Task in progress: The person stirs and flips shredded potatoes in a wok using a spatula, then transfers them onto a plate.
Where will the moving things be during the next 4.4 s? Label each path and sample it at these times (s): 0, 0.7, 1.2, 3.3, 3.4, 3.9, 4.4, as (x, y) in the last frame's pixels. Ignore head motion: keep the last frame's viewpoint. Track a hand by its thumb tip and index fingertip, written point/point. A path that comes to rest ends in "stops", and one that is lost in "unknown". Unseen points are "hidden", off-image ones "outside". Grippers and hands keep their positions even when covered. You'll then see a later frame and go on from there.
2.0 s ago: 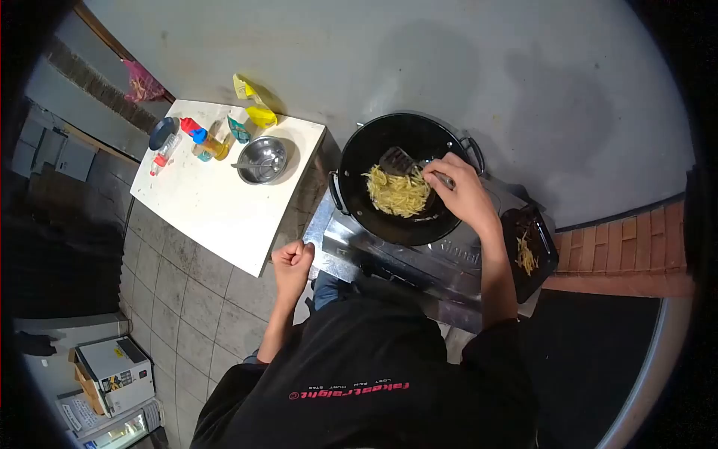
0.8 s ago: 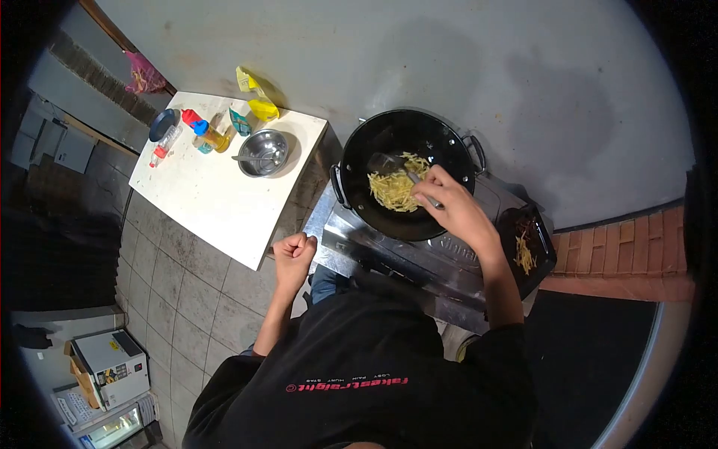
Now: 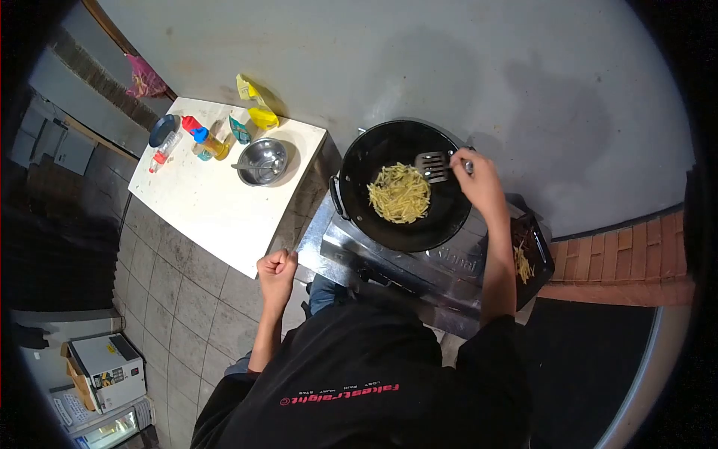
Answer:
slotted metal spatula: (442, 166) (421, 175) (382, 207) (385, 212) (380, 209) (414, 201) (411, 217)
right hand: (457, 160)/(459, 160) (431, 212)/(432, 206) (390, 240)/(392, 234) (392, 257)/(392, 251) (386, 254)/(387, 249) (424, 236)/(427, 229) (418, 257)/(415, 245)

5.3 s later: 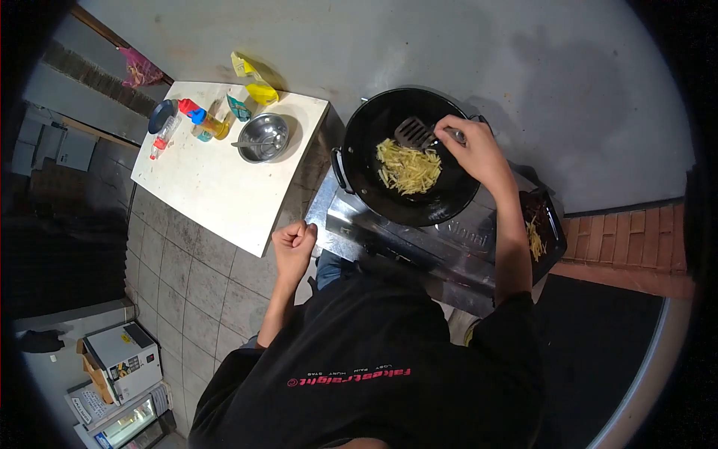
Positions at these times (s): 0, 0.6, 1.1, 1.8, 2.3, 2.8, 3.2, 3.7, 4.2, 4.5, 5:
slotted metal spatula: (427, 135) (441, 140) (452, 159) (428, 177) (419, 182) (432, 177) (425, 189) stops
left hand: (314, 225)/(297, 247) (331, 217)/(308, 236) (322, 226)/(302, 245) (305, 230)/(286, 250) (296, 237)/(279, 257) (281, 233)/(264, 253) (307, 206)/(282, 223) (314, 198)/(283, 197) (317, 285)/(290, 273) (331, 343)/(307, 336) (311, 358)/(293, 355)
right hand: (442, 133)/(443, 129) (451, 130)/(454, 129) (473, 149)/(475, 162) (455, 176)/(457, 189) (428, 205)/(431, 201) (446, 191)/(442, 194) (432, 210)/(442, 203) (436, 242)/(466, 247) (371, 361)/(365, 360) (365, 407)/(362, 401) (359, 408)/(363, 401)

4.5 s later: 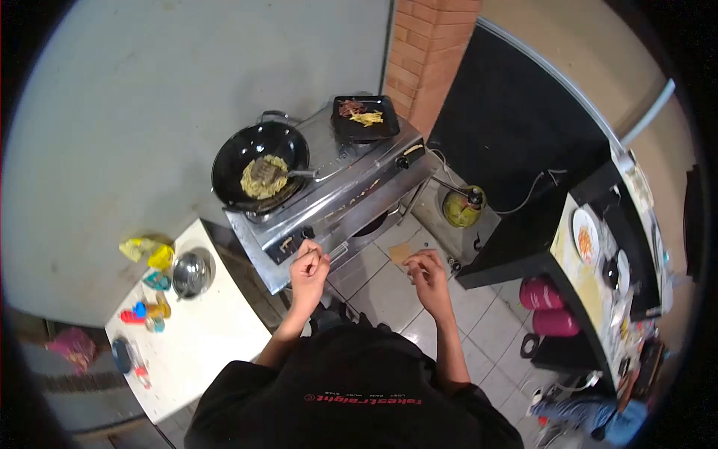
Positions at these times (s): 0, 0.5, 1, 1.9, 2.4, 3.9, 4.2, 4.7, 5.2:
left hand: (330, 258)/(314, 271) (351, 299)/(340, 312) (277, 265)/(268, 278) (264, 224)/(266, 238) (246, 218)/(247, 232) (219, 207)/(223, 221) (224, 206)/(228, 221) (219, 206)/(235, 215) (222, 210)/(239, 220)
right hand: (413, 264)/(408, 266) (430, 287)/(424, 282) (350, 236)/(347, 226) (303, 160)/(298, 161) (304, 166)/(289, 166) (277, 143)/(280, 148) (277, 147)/(282, 151) (277, 149)/(279, 154) (285, 140)/(289, 144)

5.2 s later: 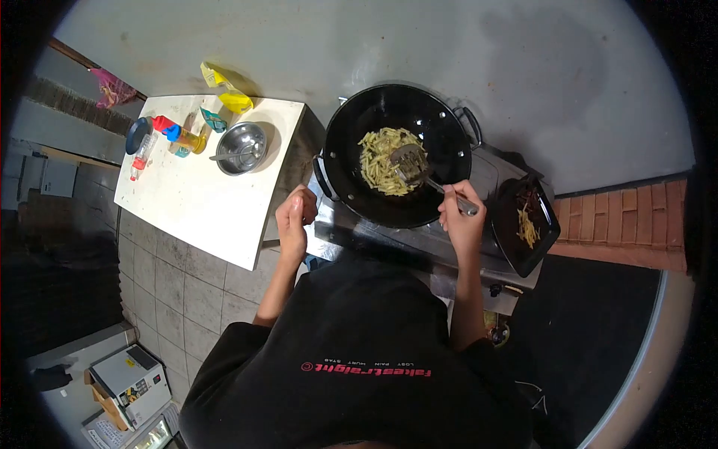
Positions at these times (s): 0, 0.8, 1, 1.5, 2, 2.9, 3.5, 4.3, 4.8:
slotted metal spatula: (425, 178) (414, 170) (429, 166) (444, 141) (411, 141) (412, 143) (444, 133) (441, 136) (433, 148)
left hand: (298, 195)/(307, 216) (297, 206)/(308, 231) (294, 205)/(306, 230) (305, 196)/(316, 220) (304, 202)/(314, 226) (301, 196)/(312, 221) (317, 177)/(324, 203) (321, 181)/(327, 206) (321, 183)/(326, 211)
right hand: (448, 187)/(446, 195) (424, 201)/(426, 198) (439, 197)/(439, 193) (452, 170)/(452, 166) (425, 183)/(418, 170) (429, 184)/(418, 169) (453, 133)/(458, 131) (455, 137)/(459, 137) (445, 139)/(446, 140)

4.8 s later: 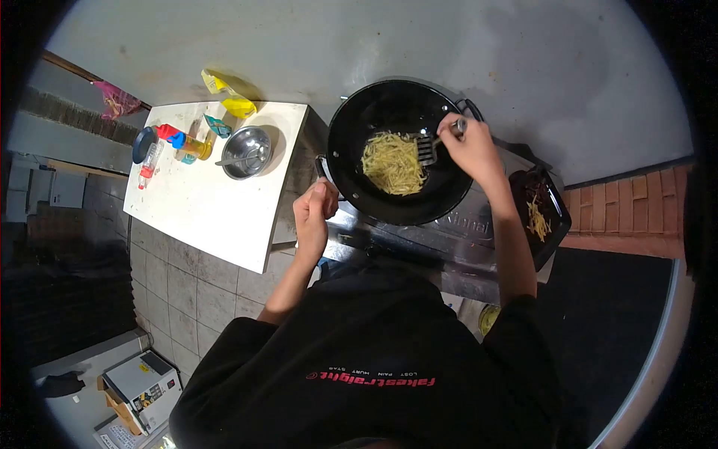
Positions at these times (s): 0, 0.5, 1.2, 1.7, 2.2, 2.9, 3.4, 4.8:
slotted metal spatula: (435, 141) (435, 156) (428, 183) (421, 185) (417, 181) (435, 180) (424, 188) (418, 189)
left hand: (321, 182)/(328, 210) (273, 194)/(291, 219) (285, 211)/(299, 237) (290, 222)/(301, 246) (282, 235)/(296, 260) (300, 239)/(313, 262) (301, 266)/(316, 285) (297, 220)/(310, 249)
right hand: (447, 132)/(448, 133) (442, 183)/(442, 175) (455, 195)/(451, 200) (431, 191)/(437, 201) (428, 181)/(435, 188) (443, 200)/(452, 202) (434, 193)/(441, 201) (425, 204)/(432, 215)

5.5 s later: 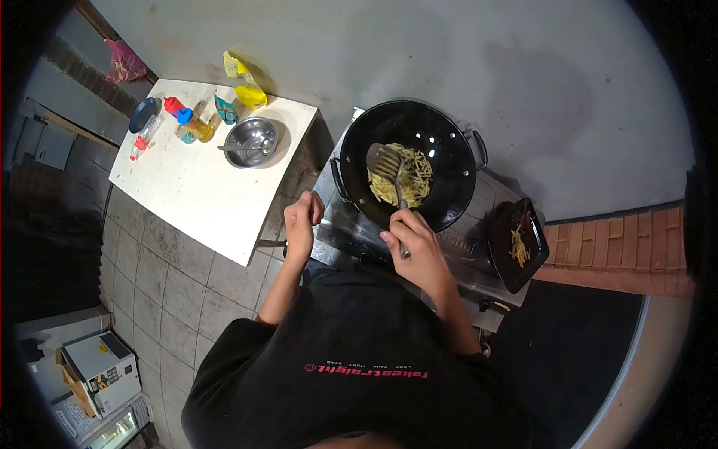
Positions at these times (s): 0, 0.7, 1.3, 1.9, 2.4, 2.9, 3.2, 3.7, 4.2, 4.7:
slotted metal spatula: (396, 185) (407, 196) (449, 180) (454, 139) (437, 135) (431, 134) (455, 129) (444, 144) (450, 160) (434, 178)
left hand: (305, 191)/(313, 223) (328, 184)/(327, 212) (336, 186)/(331, 212) (318, 191)/(315, 216) (315, 187)/(312, 212) (317, 184)/(315, 209) (322, 183)/(319, 209) (322, 183)/(318, 209) unknown
right hand: (388, 235)/(394, 234) (397, 249)/(405, 247) (446, 205)/(456, 203) (466, 152)/(468, 145) (455, 138)/(454, 131) (451, 138)/(449, 130) (466, 130)/(468, 121) (456, 135)/(457, 125) (467, 141)/(469, 141) (444, 209)/(445, 204)

